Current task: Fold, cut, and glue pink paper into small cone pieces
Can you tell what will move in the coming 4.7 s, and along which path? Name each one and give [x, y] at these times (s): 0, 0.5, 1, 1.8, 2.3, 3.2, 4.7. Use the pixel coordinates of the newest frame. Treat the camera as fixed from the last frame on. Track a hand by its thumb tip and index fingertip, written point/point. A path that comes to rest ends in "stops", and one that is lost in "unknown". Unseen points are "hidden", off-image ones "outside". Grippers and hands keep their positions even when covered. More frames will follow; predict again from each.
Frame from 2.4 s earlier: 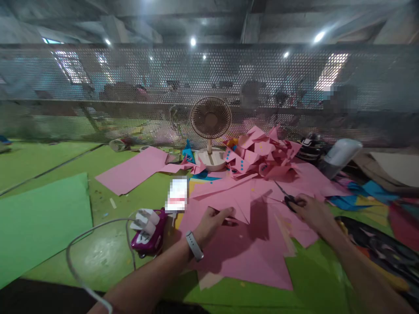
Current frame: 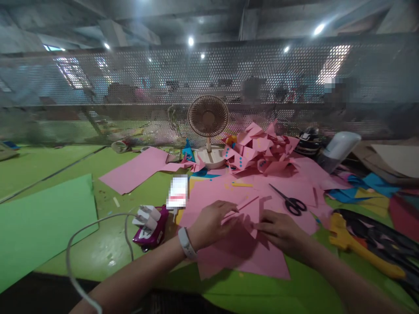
folded pink paper piece: [244, 218] [243, 217] [243, 218] [242, 223] [247, 224] [250, 232] [246, 233]
left hand: [240, 221]/[243, 214] [234, 223]/[238, 223] [233, 228]/[242, 218] [239, 237]/[248, 224] [240, 246]/[248, 227] [237, 230]/[244, 226] [239, 244]/[240, 242]
right hand: [260, 230]/[254, 230] [260, 230]/[253, 231] [261, 231]/[257, 233] [263, 224]/[259, 223] [262, 226]/[261, 227] [255, 226]/[256, 229] [250, 223]/[248, 217]

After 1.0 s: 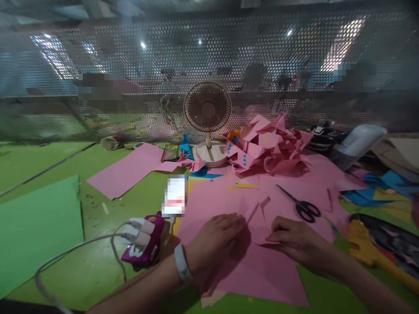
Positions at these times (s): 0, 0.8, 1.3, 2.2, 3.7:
folded pink paper piece: [251, 229] [250, 235] [257, 238] [259, 247] [255, 247]
left hand: [239, 241]/[249, 229] [247, 253]/[256, 237] [249, 267]/[258, 242] [244, 245]/[252, 239] [247, 263]/[248, 259]
right hand: [273, 245]/[268, 247] [274, 237]/[270, 235] [275, 242]/[272, 241] [266, 241]/[266, 242] [259, 234]/[255, 226]

